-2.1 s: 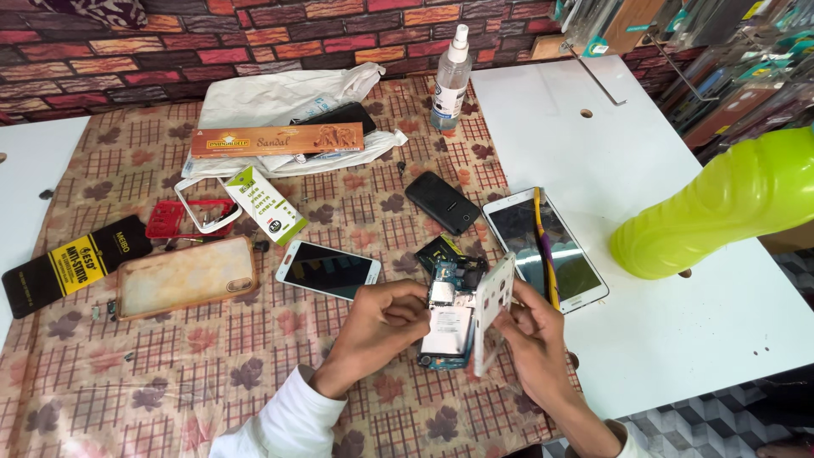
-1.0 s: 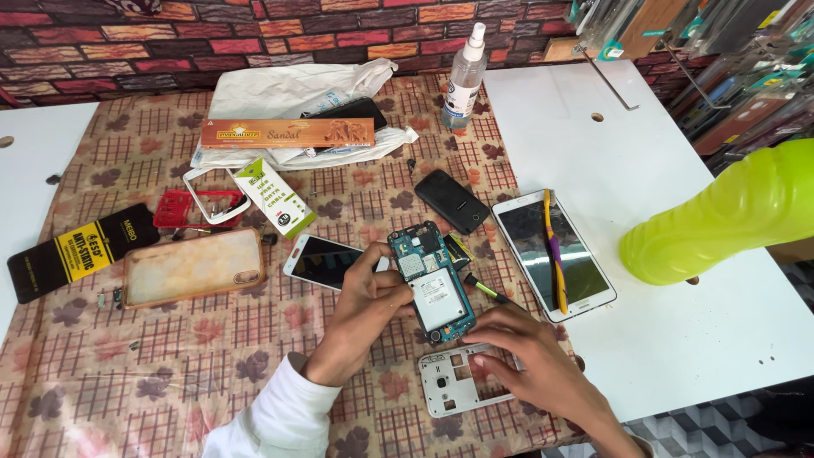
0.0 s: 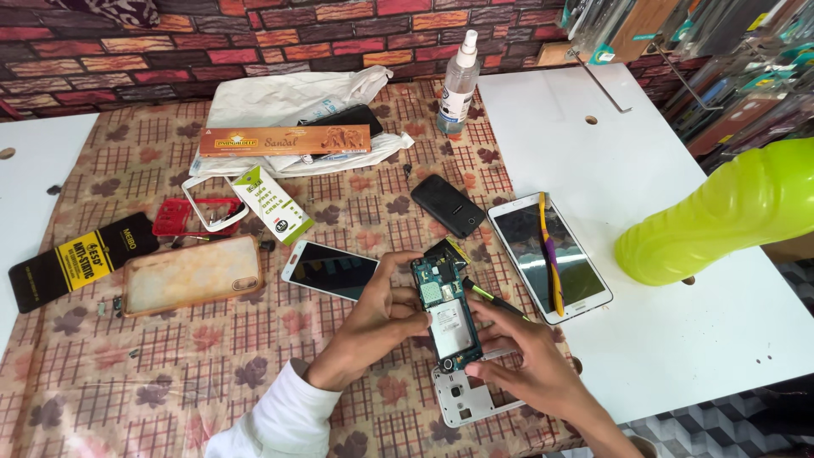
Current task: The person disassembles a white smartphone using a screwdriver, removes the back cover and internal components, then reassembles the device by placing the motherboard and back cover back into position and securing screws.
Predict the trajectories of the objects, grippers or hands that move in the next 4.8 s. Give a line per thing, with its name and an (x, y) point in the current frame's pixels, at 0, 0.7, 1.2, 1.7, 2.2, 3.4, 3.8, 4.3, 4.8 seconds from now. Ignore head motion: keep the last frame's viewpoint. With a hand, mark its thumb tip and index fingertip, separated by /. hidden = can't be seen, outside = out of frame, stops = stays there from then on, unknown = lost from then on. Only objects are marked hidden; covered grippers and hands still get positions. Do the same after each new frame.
phone chassis with blue motherboard: (446, 313) (433, 330) (423, 334) (432, 337) (439, 346) (431, 345) (440, 339) (451, 311) (426, 340)
white phone back housing frame: (483, 388) (483, 388) (487, 386) (506, 394) (513, 401) stops
white phone display panel with copper backing: (333, 271) (333, 271) (333, 271) (333, 271) (333, 271) (341, 287) (363, 280) (375, 285) (351, 274)
left hand: (429, 322)/(422, 257) (417, 297)/(425, 285) (406, 307)/(407, 297) (409, 316)/(400, 306) (418, 323)/(405, 309) (351, 324)/(360, 252) (356, 293)/(373, 230) (387, 260)/(401, 267) (356, 243)/(375, 249)
right hand: (467, 371)/(470, 295) (469, 348)/(459, 313) (516, 416)/(494, 354) (542, 425)/(512, 363) (486, 400)/(468, 349) (445, 378)/(426, 318) (446, 373)/(435, 306) (460, 341)/(453, 282) (439, 373)/(427, 309)

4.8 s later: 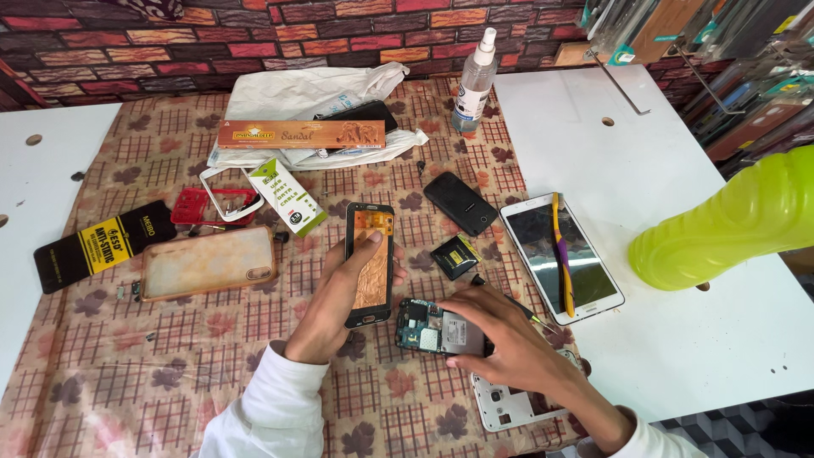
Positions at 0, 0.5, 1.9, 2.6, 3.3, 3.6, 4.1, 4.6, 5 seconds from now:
white phone back housing frame: (523, 396) (523, 396) (525, 400) (475, 344) (433, 340) (433, 335) stops
white phone display panel with copper backing: (369, 265) (373, 267) (358, 273) (367, 290) (367, 293) (362, 288) stops
left hand: (374, 234)/(391, 242) (382, 238)/(395, 245) (363, 252)/(370, 254) (367, 271)/(359, 246) (372, 270)/(365, 255) (415, 341)/(420, 308) (396, 366)/(421, 303) (394, 373)/(423, 309) (399, 366)/(427, 309)
right hand: (450, 366)/(440, 303) (451, 365)/(438, 309) (531, 449)/(499, 385) (472, 378)/(459, 322) (430, 377)/(421, 336) (433, 369)/(424, 331) (432, 369)/(428, 333) (443, 359)/(431, 334) (453, 371)/(441, 334)

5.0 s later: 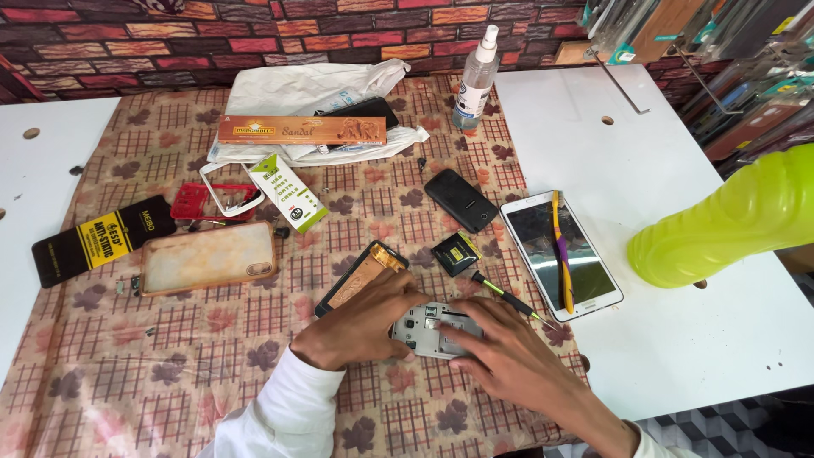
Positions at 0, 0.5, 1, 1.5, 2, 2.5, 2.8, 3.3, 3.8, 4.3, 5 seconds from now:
phone chassis with blue motherboard: (443, 331) (449, 331) (458, 330) (469, 333) (484, 321) (472, 306) (479, 322) (485, 323) (477, 331) (469, 307) (477, 270)
white phone back housing frame: (439, 331) (441, 331) (451, 329) (456, 343) (470, 324) (463, 311) (470, 327) (475, 330) (470, 339) (463, 313) (470, 275)
left hand: (400, 362)/(428, 305) (404, 358)/(433, 298) (426, 337)/(435, 306) (423, 319)/(445, 315) (427, 308)/(465, 276) (459, 301)/(463, 297) (471, 321)/(473, 310) (473, 319)/(477, 295) (461, 305)/(467, 296) (440, 281)/(449, 279) (461, 299)/(462, 284)
right hand: (453, 367)/(441, 331) (445, 359)/(448, 297) (466, 323)/(462, 307) (481, 401)/(471, 340) (477, 329)/(475, 320) (479, 317)/(477, 313) (489, 305)/(485, 308) (490, 292)/(485, 288) (480, 293)/(470, 295) (473, 316)/(467, 295) (477, 316)/(475, 294)

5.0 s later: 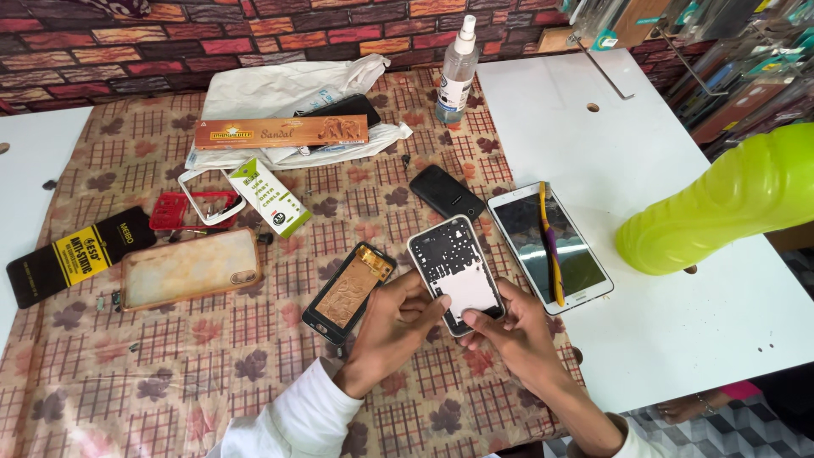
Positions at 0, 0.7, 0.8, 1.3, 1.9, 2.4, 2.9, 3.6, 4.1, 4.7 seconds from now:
phone chassis with blue motherboard: (455, 275) (458, 283) (459, 283) (473, 266) (418, 264) (337, 224) (303, 220) stops
white phone back housing frame: (455, 275) (458, 283) (459, 283) (472, 266) (417, 264) (335, 218) (301, 212) stops
left hand: (446, 301)/(448, 285) (446, 296)/(448, 286) (444, 296)/(448, 285) (453, 300)/(438, 254) (413, 272)/(415, 236) (302, 231)/(361, 223) (266, 224)/(321, 207) stops
right hand: (465, 317)/(462, 294) (463, 318)/(459, 306) (464, 321)/(461, 305) (480, 309)/(481, 294) (420, 344)/(425, 305) (393, 276)/(377, 257) (359, 256)/(359, 248) (351, 271)/(366, 252) (350, 270)/(358, 261) (349, 323)/(330, 269)

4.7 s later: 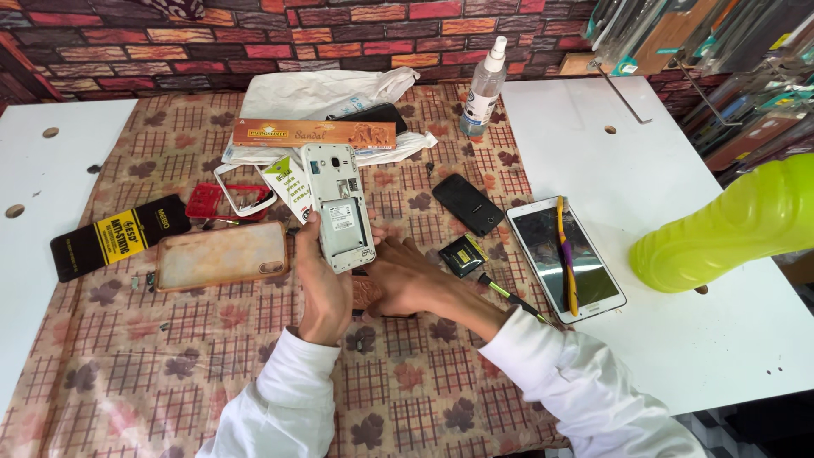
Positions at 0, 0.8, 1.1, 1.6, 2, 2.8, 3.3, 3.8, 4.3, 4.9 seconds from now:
phone chassis with blue motherboard: (340, 214) (398, 231) (427, 253) (441, 266) (415, 251) (417, 253) (433, 256) (433, 267) (419, 268) (435, 249)
white phone back housing frame: (338, 207) (397, 226) (426, 248) (442, 260) (414, 245) (417, 248) (431, 252) (433, 261) (414, 265) (435, 253)
white phone display panel with copper backing: (366, 293) (472, 249) (505, 259) (500, 270) (478, 242) (522, 263) (468, 286) (474, 261) (495, 256) (479, 282)
left hand: (309, 216)/(356, 204) (406, 248)/(392, 213) (442, 270)/(440, 235) (471, 309)/(458, 256) (447, 289)/(431, 249) (437, 261)/(441, 245) (426, 262)/(437, 243) (428, 256)/(451, 252) (396, 248)/(426, 234) (427, 259)/(409, 229)
right hand: (374, 318)/(358, 265) (476, 252)/(485, 220) (510, 252)/(515, 228) (504, 263)/(502, 235) (535, 248)/(541, 204) (517, 260)/(524, 263) (472, 314)/(466, 307) (489, 265)/(471, 251) (509, 250)/(506, 239) (500, 283)/(502, 277)

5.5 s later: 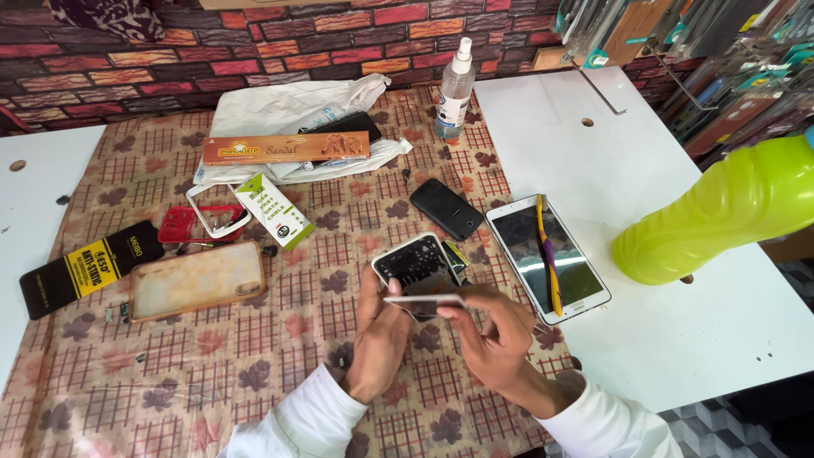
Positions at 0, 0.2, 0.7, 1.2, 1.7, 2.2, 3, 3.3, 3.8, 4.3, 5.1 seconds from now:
phone chassis with blue motherboard: (418, 271) (415, 264) (419, 259) (409, 297) (406, 306) (406, 298) hidden hidden hidden hidden hidden
white phone back housing frame: (418, 274) (416, 270) (420, 270) (406, 293) (404, 303) (404, 294) (413, 283) (420, 282) (414, 289) (396, 277) (380, 274)
white phone display panel with copper backing: (426, 300) (432, 293) (431, 292) (413, 294) (411, 311) (411, 302) (420, 286) (425, 285) (418, 289) (398, 277) (380, 271)
left hand: (393, 286)/(401, 256) (393, 288)/(406, 264) (393, 290)/(411, 263) (393, 303)/(416, 286) (380, 299)/(413, 299) (388, 291)/(408, 291) (358, 281)/(393, 254) (372, 276)/(407, 249) (366, 278)/(410, 252) (327, 268)/(358, 229) (308, 263)/(335, 223)
right hand: (445, 304)/(457, 300) (449, 296)/(465, 286) (439, 289)/(461, 274) (429, 308)/(453, 312) (425, 322)/(444, 334) (427, 314)/(448, 313) (426, 316)/(420, 264) (424, 326)/(428, 257) (407, 327)/(419, 268) (407, 331)/(414, 280) (428, 320)/(422, 280)

